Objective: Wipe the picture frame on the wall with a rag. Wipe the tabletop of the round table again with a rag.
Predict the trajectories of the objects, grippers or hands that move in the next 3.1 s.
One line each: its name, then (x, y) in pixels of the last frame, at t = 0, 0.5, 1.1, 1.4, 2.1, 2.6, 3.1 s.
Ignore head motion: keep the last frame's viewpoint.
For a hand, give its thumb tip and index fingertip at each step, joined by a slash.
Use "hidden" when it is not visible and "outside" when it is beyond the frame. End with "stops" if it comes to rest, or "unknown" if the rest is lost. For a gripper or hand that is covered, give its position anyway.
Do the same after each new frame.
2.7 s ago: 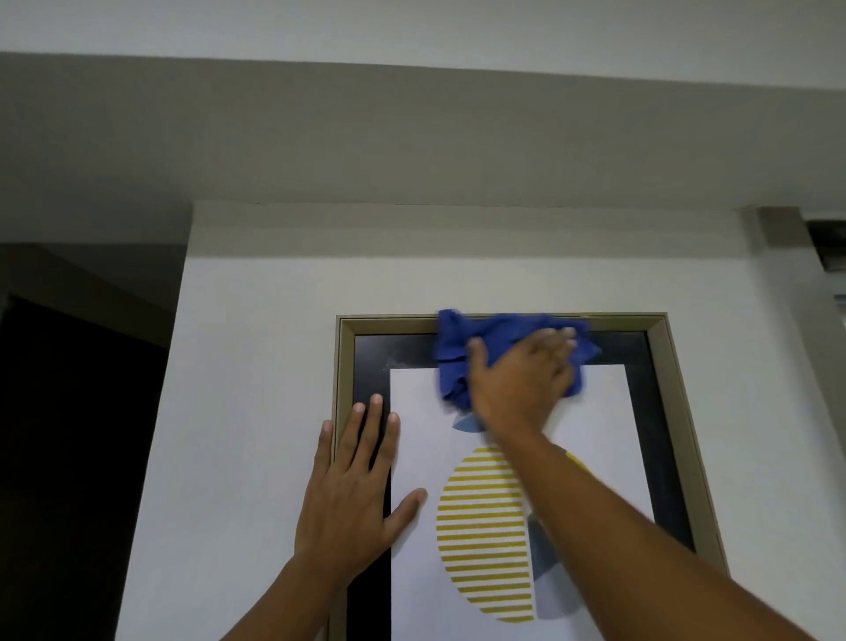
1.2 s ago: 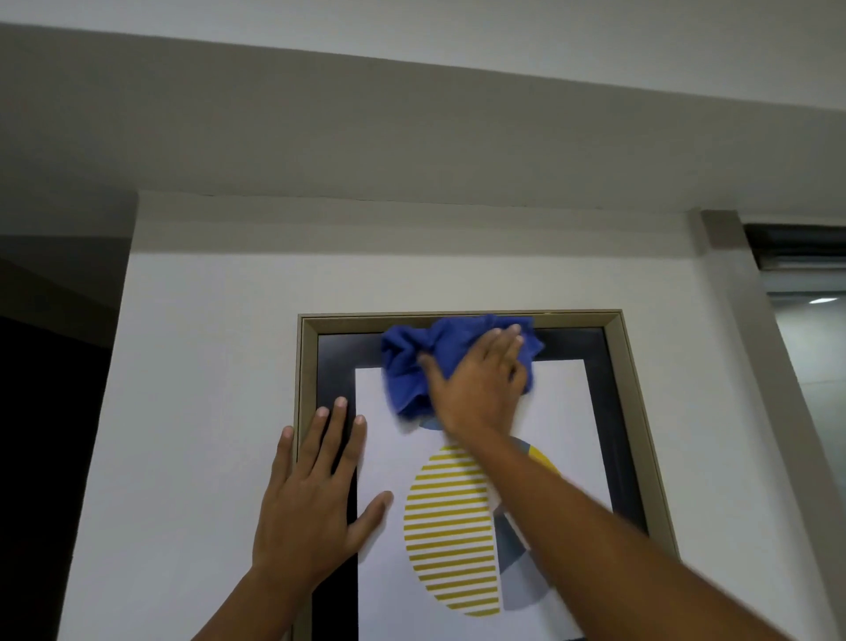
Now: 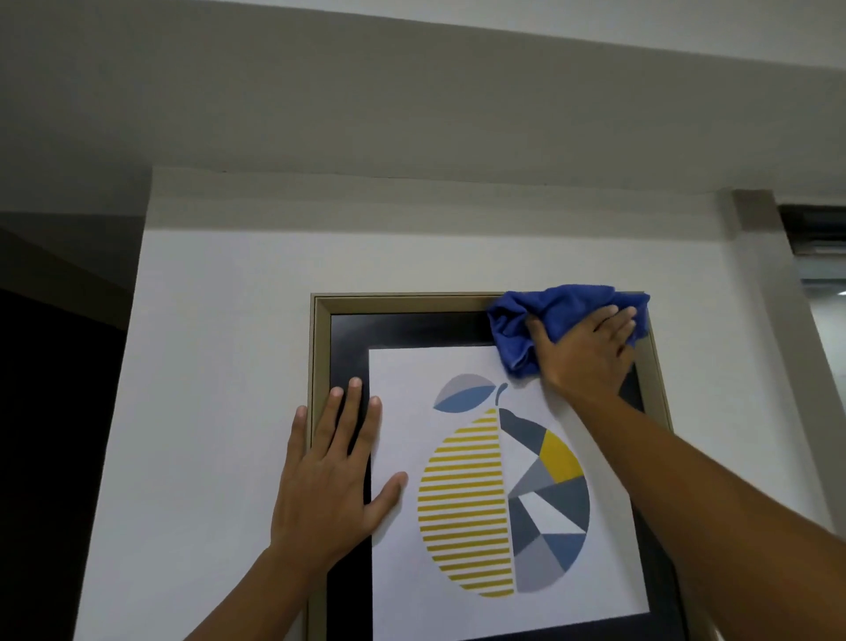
blue rag: (564, 324) (385, 345) (564, 323) (409, 339) (567, 330) (663, 503) outside
left hand: (403, 471)/(371, 399) (395, 471)/(366, 422) (399, 474)/(372, 404) (392, 479)/(371, 413) (398, 480)/(375, 408) (610, 637)/(615, 531) outside
right hand: (534, 319)/(620, 309) (358, 334)/(443, 314) (537, 321)/(614, 318) (365, 327)/(467, 317) (543, 324)/(611, 316) (689, 506)/(695, 468) outside

